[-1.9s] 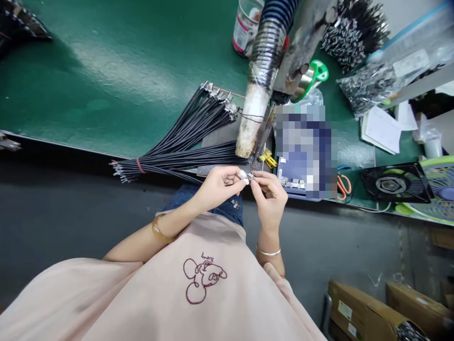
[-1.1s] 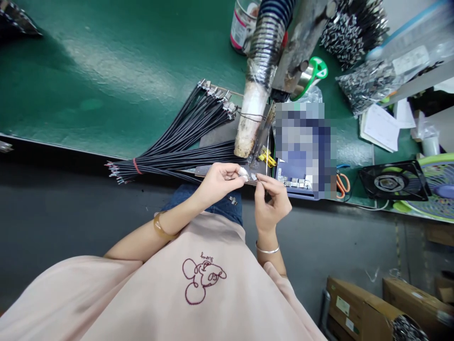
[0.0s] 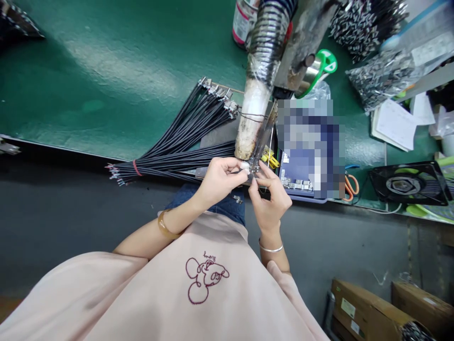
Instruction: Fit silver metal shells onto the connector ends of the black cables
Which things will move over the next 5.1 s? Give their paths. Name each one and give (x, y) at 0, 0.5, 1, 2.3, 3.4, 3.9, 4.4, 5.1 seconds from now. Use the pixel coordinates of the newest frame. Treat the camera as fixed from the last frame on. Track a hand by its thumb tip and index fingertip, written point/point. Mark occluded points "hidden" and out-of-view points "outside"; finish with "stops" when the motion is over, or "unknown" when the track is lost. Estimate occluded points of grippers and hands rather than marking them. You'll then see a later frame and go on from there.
silver metal connector shell: (254, 170) (254, 171) (256, 176) (253, 175) (252, 175) (256, 188) (254, 179) (254, 175)
thin solder wire: (270, 158) (268, 158) (267, 162) (269, 161) (267, 160) (263, 170) (266, 171) (267, 163)
left hand: (250, 174)/(248, 177) (248, 175)/(246, 179) (250, 181)/(248, 185) (247, 176)/(243, 182) (247, 178)/(244, 184) (248, 188)/(244, 194) (244, 185)/(241, 196) (248, 178)/(245, 184)
right hand: (254, 181)/(252, 182) (254, 181)/(252, 180) (260, 184)/(259, 183) (253, 184)/(252, 185) (255, 184)/(252, 184) (263, 183)/(264, 185) (251, 187)/(250, 185) (258, 186)/(260, 185)

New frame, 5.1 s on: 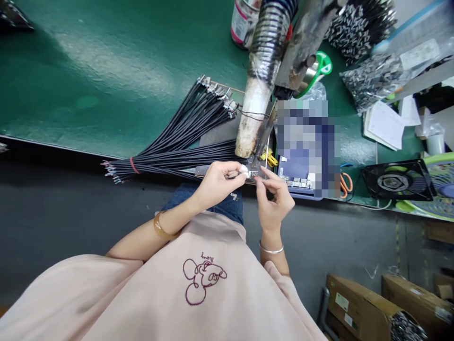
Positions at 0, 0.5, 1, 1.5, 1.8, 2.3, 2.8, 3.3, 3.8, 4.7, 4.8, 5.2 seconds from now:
silver metal connector shell: (254, 173) (253, 170) (254, 169) (251, 202) (241, 189) hidden hidden hidden hidden hidden hidden hidden
silver metal connector shell: hidden hidden hidden hidden hidden (287, 161) (268, 180) (250, 177) (250, 176) (250, 175) (250, 176) (248, 180)
thin solder wire: (267, 161) (267, 158) (269, 156) (317, 199) (293, 170) (282, 169) (268, 168) (267, 164) hidden hidden hidden hidden
left hand: (248, 176)/(246, 182) (249, 171)/(245, 178) (251, 171)/(245, 176) (242, 201)/(242, 206) (237, 183)/(240, 186) (240, 172)/(241, 175) (243, 183)/(245, 188) (245, 184)/(246, 186) (245, 182)/(245, 183) (245, 183)/(242, 189) (247, 184)/(242, 191) (247, 187)/(248, 189)
right hand: (258, 184)/(260, 183) (254, 180)/(253, 182) (254, 184)/(255, 188) (281, 197)/(284, 198) (292, 170)/(294, 175) (292, 166)/(294, 171) (269, 184)/(269, 186) (254, 184)/(250, 183) (253, 182)/(250, 182) (254, 183)/(250, 182) (255, 184)/(252, 184) (254, 187)/(251, 187)

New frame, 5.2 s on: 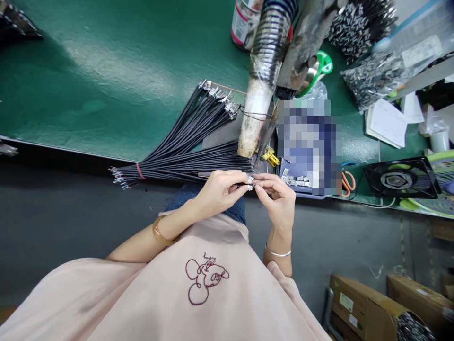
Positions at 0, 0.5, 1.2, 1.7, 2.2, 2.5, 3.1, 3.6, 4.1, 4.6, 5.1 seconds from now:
silver metal connector shell: (251, 180) (251, 176) (256, 173) (257, 172) (256, 173) (256, 170) (256, 171) (256, 170) (258, 178) (255, 185) (255, 178)
thin solder wire: hidden hidden (274, 164) (270, 160) hidden hidden hidden hidden hidden (265, 171) hidden
left hand: (250, 186)/(251, 189) (248, 185)/(246, 189) (249, 176)/(246, 183) (249, 175)/(248, 181) (248, 177)/(247, 182) (249, 173)/(248, 178) (250, 174)/(249, 179) (250, 174)/(249, 177) (250, 179)/(249, 184) (246, 189)/(242, 200) (245, 188)/(247, 189)
right hand: (256, 187)/(254, 187) (256, 186)/(253, 183) (261, 186)/(261, 184) (256, 186)/(257, 185) (256, 182)/(255, 182) (255, 181)/(254, 182) (256, 180)/(255, 182) (255, 181)/(255, 182) (272, 186)/(276, 183) (261, 180)/(263, 182) (253, 187)/(251, 187)

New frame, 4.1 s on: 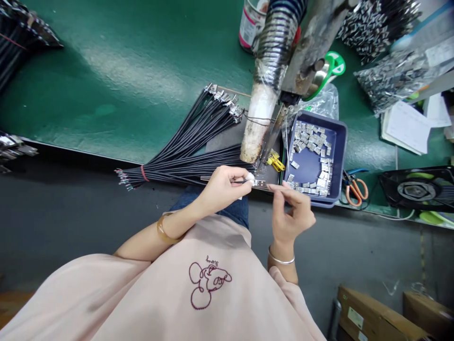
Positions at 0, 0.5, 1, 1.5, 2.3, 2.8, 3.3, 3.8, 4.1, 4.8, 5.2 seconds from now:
silver metal connector shell: (260, 184) (257, 191) (258, 183) (257, 179) (259, 173) (257, 180) (259, 175) (260, 177) (254, 211) hidden hidden
thin solder wire: hidden (268, 177) hidden hidden hidden hidden hidden hidden (328, 203) (295, 167) (287, 171)
left hand: (252, 185)/(251, 190) (248, 195)/(243, 206) (247, 194)/(249, 195) (251, 185)/(251, 189) (254, 178)/(251, 183) (250, 187)/(247, 193) (254, 177)/(249, 184) (253, 181)/(249, 188) (249, 205)/(252, 207) (243, 175)/(245, 177) (249, 186)/(249, 193)
right hand: (275, 193)/(279, 191) (264, 186)/(266, 189) (255, 193)/(253, 193) (281, 190)/(284, 187) (260, 187)/(259, 187) unknown

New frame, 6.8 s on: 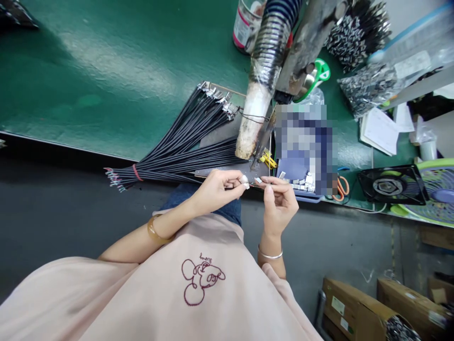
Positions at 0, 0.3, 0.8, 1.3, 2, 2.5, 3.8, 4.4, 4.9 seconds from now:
silver metal connector shell: (258, 180) (255, 181) (255, 176) (254, 172) (254, 173) (254, 169) (253, 171) stops
thin solder wire: (270, 172) (268, 172) (266, 166) (269, 164) (272, 162) (268, 158) stops
left hand: (248, 187)/(244, 193) (247, 184)/(245, 186) (248, 180)/(246, 184) (247, 175)/(245, 181) (247, 175)/(245, 183) (250, 172)/(250, 176) (247, 176)/(248, 179) (247, 176)/(245, 181) (247, 177)/(244, 183)
right hand: (267, 186)/(264, 189) (263, 188)/(261, 190) (260, 187)/(260, 185) (255, 184)/(254, 184) (254, 183)/(253, 185) (254, 179)/(253, 178) (253, 179)/(253, 178) (252, 178)/(253, 178) (252, 183)/(253, 183)

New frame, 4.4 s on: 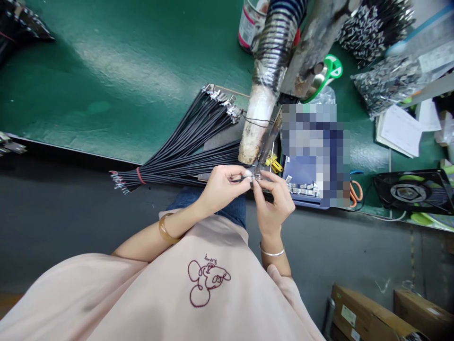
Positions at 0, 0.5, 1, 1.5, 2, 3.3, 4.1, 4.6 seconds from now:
silver metal connector shell: (257, 177) (257, 179) (259, 192) (254, 189) (254, 187) (254, 209) (241, 207) (241, 207)
thin solder wire: (272, 164) (272, 164) (267, 176) (271, 176) (275, 177) (320, 205) (292, 176) (297, 178)
left hand: (251, 181)/(249, 186) (251, 182)/(248, 188) (254, 193)/(251, 197) (246, 192)/(241, 205) (249, 188)/(246, 194) (244, 208)/(245, 212) (243, 190)/(246, 194) (248, 188)/(247, 195)
right hand: (256, 183)/(256, 183) (256, 188)/(257, 188) (260, 194)/(261, 195) (253, 197)/(254, 192) (286, 197)/(289, 189) (329, 222)/(333, 213) (293, 180)/(294, 183) (293, 184)/(296, 192)

